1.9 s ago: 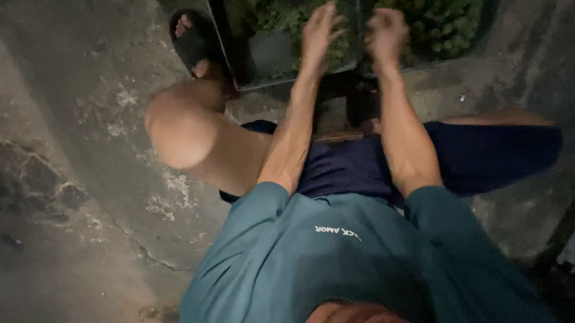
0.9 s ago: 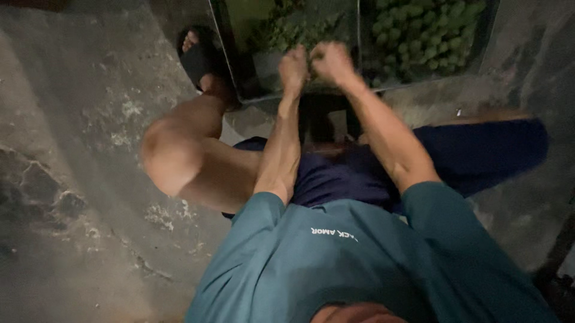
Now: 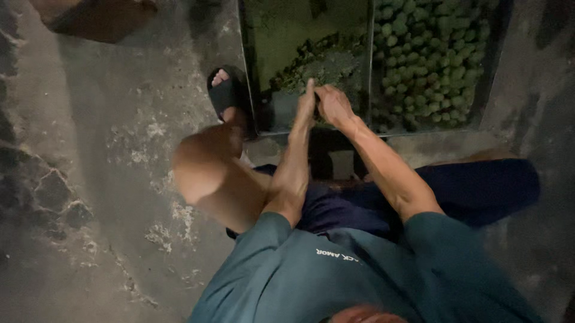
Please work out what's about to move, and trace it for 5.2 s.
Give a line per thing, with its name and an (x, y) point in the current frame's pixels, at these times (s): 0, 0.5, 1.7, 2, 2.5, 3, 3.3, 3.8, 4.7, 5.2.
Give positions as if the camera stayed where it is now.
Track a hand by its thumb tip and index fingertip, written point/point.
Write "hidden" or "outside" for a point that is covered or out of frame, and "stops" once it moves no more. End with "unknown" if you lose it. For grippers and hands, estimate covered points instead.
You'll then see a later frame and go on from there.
green paste ball: hidden hidden hidden (356, 81) (339, 91) (342, 89) (343, 87) (343, 89) (341, 93) (350, 90)
green paste ball: hidden hidden hidden (301, 94) (319, 94) (307, 95) (300, 95) (309, 101) (297, 98) (308, 98)
left hand: (309, 81)/(316, 89) (308, 77)/(314, 85) (301, 81)/(306, 97) (289, 85)/(300, 79) (309, 80)/(314, 77) (302, 80)/(310, 94) (294, 85)/(301, 84) (299, 92)/(307, 90) (288, 86)/(297, 92) (300, 88)/(308, 85)
right hand: (319, 102)/(318, 93) (341, 79)/(342, 85) (333, 82)/(337, 85) (360, 73)/(352, 72) (336, 82)/(338, 83) (336, 76)/(338, 92) (350, 79)/(344, 78) (338, 88)/(338, 82) (349, 80)/(341, 85) (359, 81)/(349, 81)

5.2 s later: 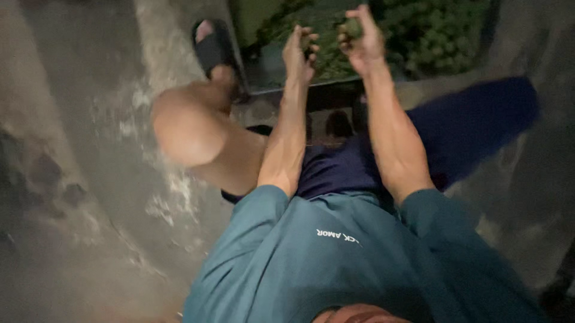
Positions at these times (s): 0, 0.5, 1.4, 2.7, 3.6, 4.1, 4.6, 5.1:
green paste ball: (353, 28) (336, 47) hidden hidden hidden hidden hidden hidden
green paste ball: (306, 43) (311, 50) (292, 51) hidden (346, 32) hidden hidden hidden
green paste ball: hidden hidden hidden hidden hidden hidden (333, 26) (363, 41)
left hand: (297, 32)/(305, 28) (299, 39)/(309, 36) (276, 34)/(290, 44) (273, 33)/(283, 43) (329, 25)/(344, 25) (286, 25)/(284, 28) (279, 34)/(268, 24) (273, 30)/(271, 19)
right hand: (363, 14)/(352, 17) (343, 32)/(337, 32) (350, 17)/(344, 35) (340, 15)/(334, 27) (376, 16)/outside (329, 11)/(326, 33) (339, 13)/(328, 20) (369, 33)/(360, 35)

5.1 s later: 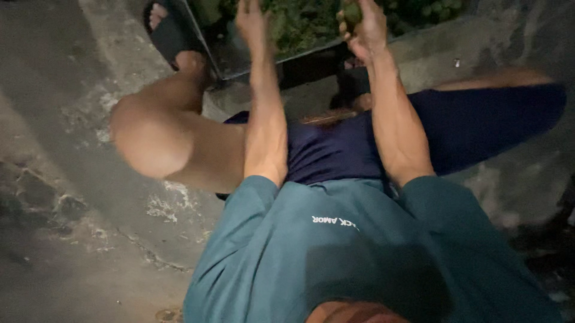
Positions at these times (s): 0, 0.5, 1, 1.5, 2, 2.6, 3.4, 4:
left hand: (248, 2)/outside (248, 28)/(234, 17) (249, 28)/(247, 22) (286, 10)/(296, 31) (266, 15)/(253, 11) (293, 13)/(274, 6) (273, 16)/(281, 24) (291, 9)/(277, 5)
right hand: (358, 3)/(348, 4) (318, 16)/(320, 14) (301, 41)/(296, 30) (296, 33)/(293, 13) (307, 13)/outside (311, 19)/outside (293, 15)/(300, 7) (297, 10)/(308, 15)

